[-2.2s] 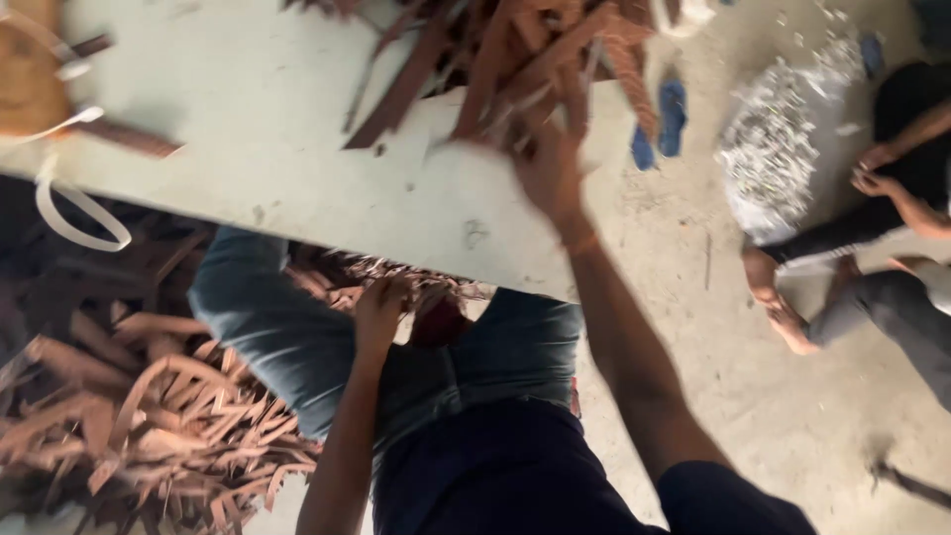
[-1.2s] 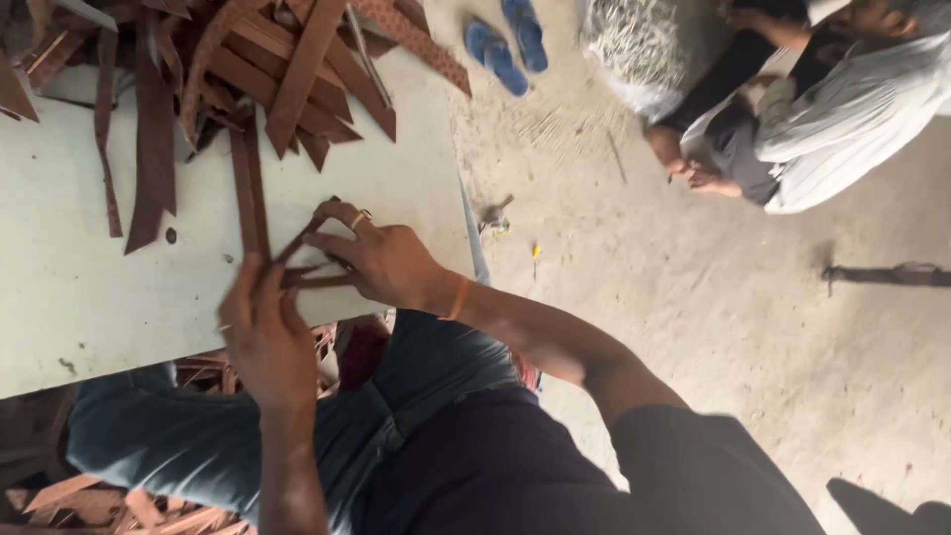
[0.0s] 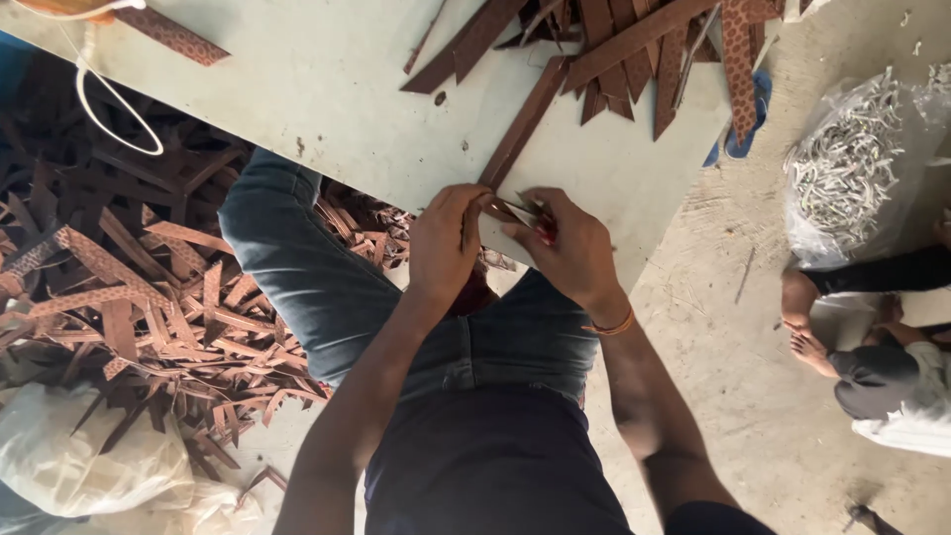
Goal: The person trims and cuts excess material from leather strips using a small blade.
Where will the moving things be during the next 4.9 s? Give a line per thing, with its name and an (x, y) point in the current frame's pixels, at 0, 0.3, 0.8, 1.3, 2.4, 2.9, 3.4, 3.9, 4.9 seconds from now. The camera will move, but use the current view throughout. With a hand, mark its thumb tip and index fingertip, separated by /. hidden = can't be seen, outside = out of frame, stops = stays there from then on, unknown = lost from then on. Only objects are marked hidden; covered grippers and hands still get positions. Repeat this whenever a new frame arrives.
red-handled thread snips: (530, 217) (524, 214) (504, 204) (503, 204) (501, 206) (516, 216) (498, 207) (532, 219) (507, 208)
left hand: (480, 202)/(485, 190) (477, 200)/(480, 191) (477, 198)/(478, 194) (476, 201)/(477, 195) (477, 213)/(478, 201) (475, 207)/(477, 197) (480, 224)/(483, 209) (502, 207)/(493, 187) (487, 196)/(486, 193)
right hand: (512, 225)/(530, 198) (515, 214)/(521, 189) (509, 214)/(513, 203) (509, 212)/(517, 205) (510, 212)/(509, 201) (516, 216)/(513, 202) (502, 215)/(506, 203) (514, 231)/(540, 199) (499, 212)/(511, 204)

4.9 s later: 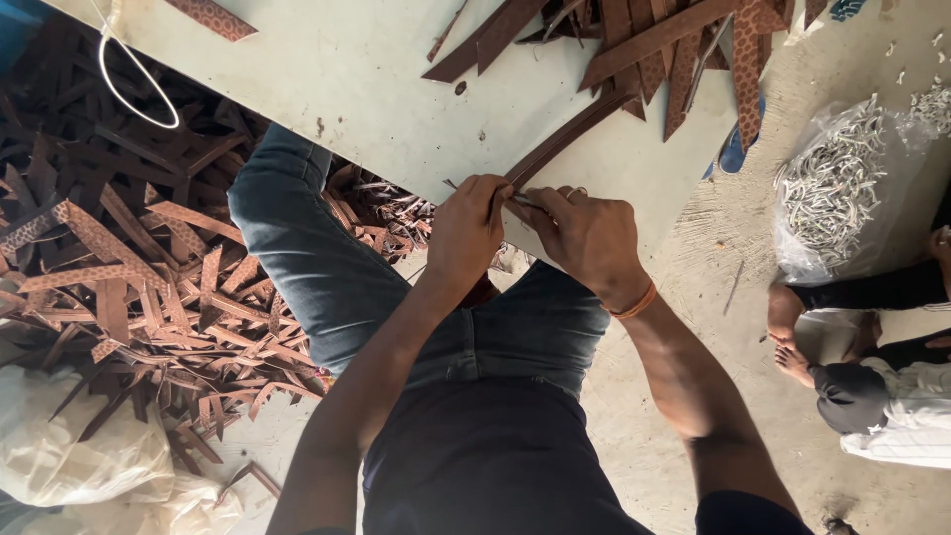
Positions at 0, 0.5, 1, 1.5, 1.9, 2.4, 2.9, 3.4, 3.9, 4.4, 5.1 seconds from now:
left hand: (506, 190)/(504, 187) (494, 182)/(496, 185) (489, 179)/(494, 182) (492, 180)/(496, 183) (489, 184)/(496, 188) (490, 189)/(483, 185) (491, 192)/(484, 188) (479, 181)/(480, 184) (475, 183)/(478, 186) (482, 195)/(479, 190) (471, 182)/(468, 183)
right hand: (520, 206)/(531, 199) (532, 208)/(537, 198) (513, 207)/(523, 201) (523, 205)/(534, 192) (522, 201)/(534, 192) (518, 210)/(531, 200) (510, 198)/(527, 191) (508, 210)/(524, 197) (508, 206)/(525, 196) (509, 205)/(526, 196) (502, 214)/(518, 199)

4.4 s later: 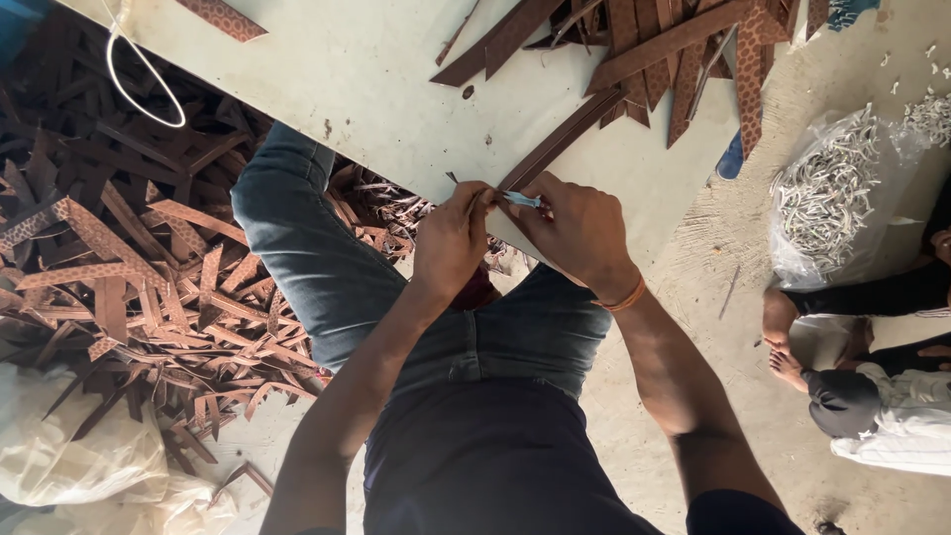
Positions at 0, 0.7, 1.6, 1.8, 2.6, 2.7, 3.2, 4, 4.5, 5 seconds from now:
red-handled thread snips: (528, 202) (519, 210) (514, 209) (516, 202) (535, 225) (519, 242) (627, 208) (815, 147) (580, 246) (593, 196)
V-shaped brown leather strap: (517, 177) (515, 176) (514, 179) (513, 178) (508, 191) (523, 209) (477, 216) hidden hidden hidden
V-shaped brown leather strap: (725, 15) (725, 15) (725, 15) (725, 15) (725, 15) (725, 15) (725, 15) (779, 46) (548, 179) (538, 169)
left hand: (489, 196)/(486, 191) (478, 182)/(475, 184) (469, 176)/(472, 188) (469, 177)/(473, 188) (443, 200)/(464, 207) (449, 211)/(470, 219) (417, 230)/(424, 227) (459, 238)/(453, 235) (512, 271)/(509, 266) (521, 200)/(517, 178)
right hand: (516, 206)/(532, 197) (509, 214)/(524, 201) (503, 210)/(519, 200) (504, 207)/(524, 197) (503, 231)/(526, 200) (497, 245)/(512, 224) (451, 289)/(451, 265) (783, 125)/(797, 130) (571, 248)/(571, 224) (575, 192)/(590, 177)

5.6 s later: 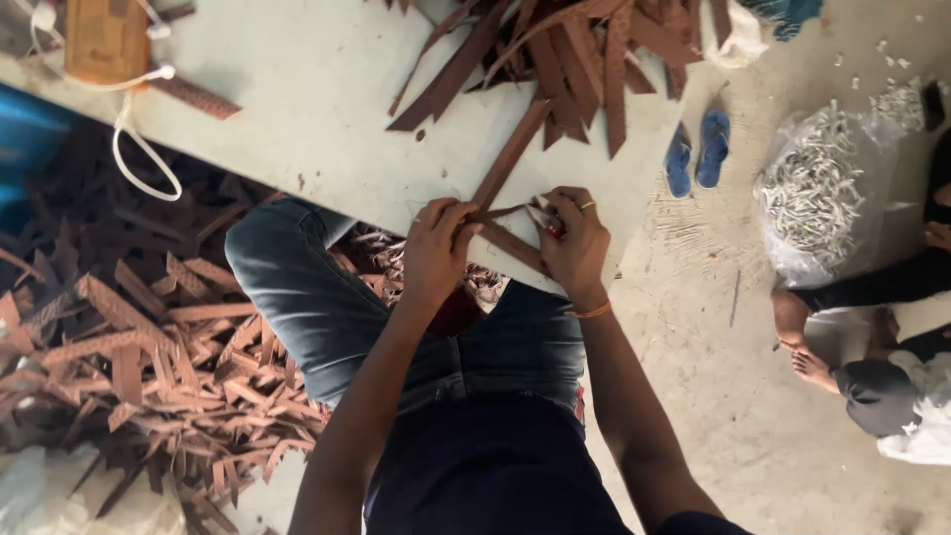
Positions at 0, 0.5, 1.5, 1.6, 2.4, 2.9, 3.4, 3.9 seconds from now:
red-handled thread snips: (547, 218) (550, 221) (529, 229) (526, 237) (515, 241) (510, 234) stops
right hand: (550, 222)/(547, 199) (553, 226)/(549, 201) (509, 230)/(507, 211) (510, 237)/(513, 219) (499, 245)/(510, 215) (502, 229)/(507, 212) stops

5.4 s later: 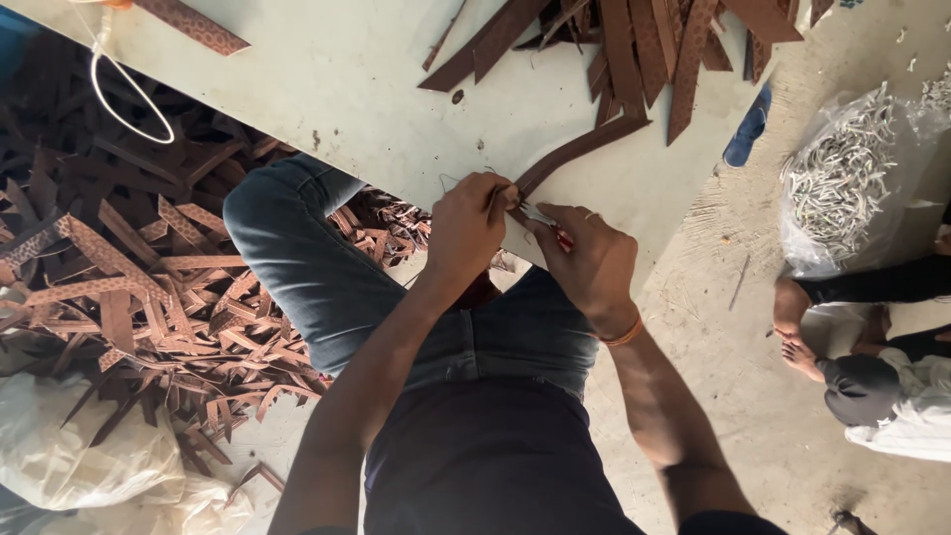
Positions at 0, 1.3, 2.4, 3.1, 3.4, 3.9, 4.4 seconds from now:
red-handled thread snips: (545, 223) (541, 219) (537, 211) (533, 201) (538, 209) (539, 207) (532, 201)
V-shaped brown leather strap: (530, 180) (525, 180) (522, 172) (519, 170) stops
left hand: (509, 187)/(507, 188) (501, 192)/(499, 194) (499, 198)/(500, 187) (490, 191)/(492, 182) (486, 183)/(485, 181) stops
right hand: (533, 219)/(542, 206) (529, 217)/(537, 204) (522, 207)/(531, 198) (524, 198)/(529, 190) (526, 207)/(536, 193) (528, 205)/(533, 191) (514, 201)/(527, 194)

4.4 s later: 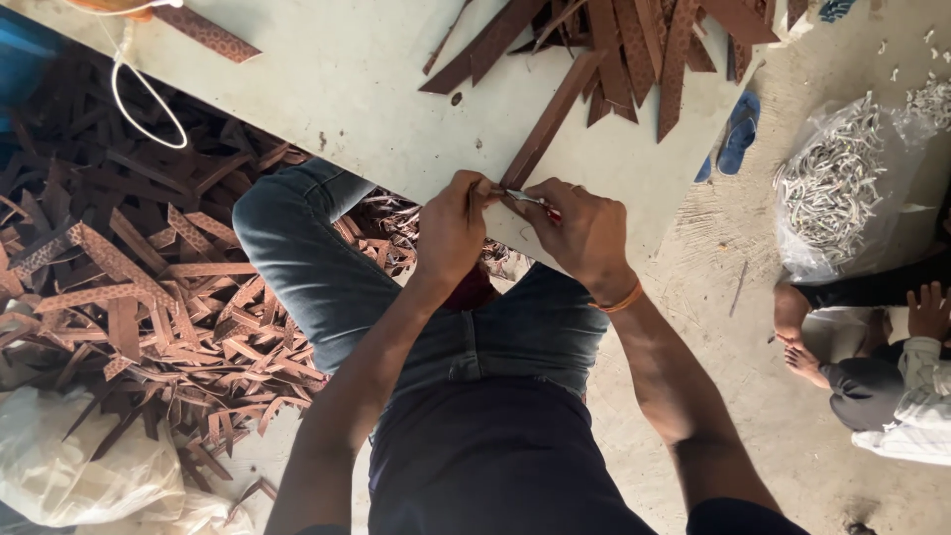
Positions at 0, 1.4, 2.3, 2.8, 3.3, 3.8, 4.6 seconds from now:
red-handled thread snips: (535, 202) (526, 203) (526, 207) (541, 270) (348, 337) (542, 218) (538, 221)
V-shaped brown leather strap: (519, 169) (516, 175) (517, 179) (534, 239) hidden hidden hidden
left hand: (484, 185)/(484, 186) (480, 172)/(480, 182) (467, 178)/(477, 183) (350, 200)/(368, 201) (434, 241)/(440, 242) (230, 31)/outside outside
right hand: (517, 202)/(530, 196) (512, 205)/(527, 193) (513, 209)/(527, 200) (517, 276)/(534, 259) (354, 348)/(325, 273) (526, 206)/(525, 198) (512, 209)/(514, 202)

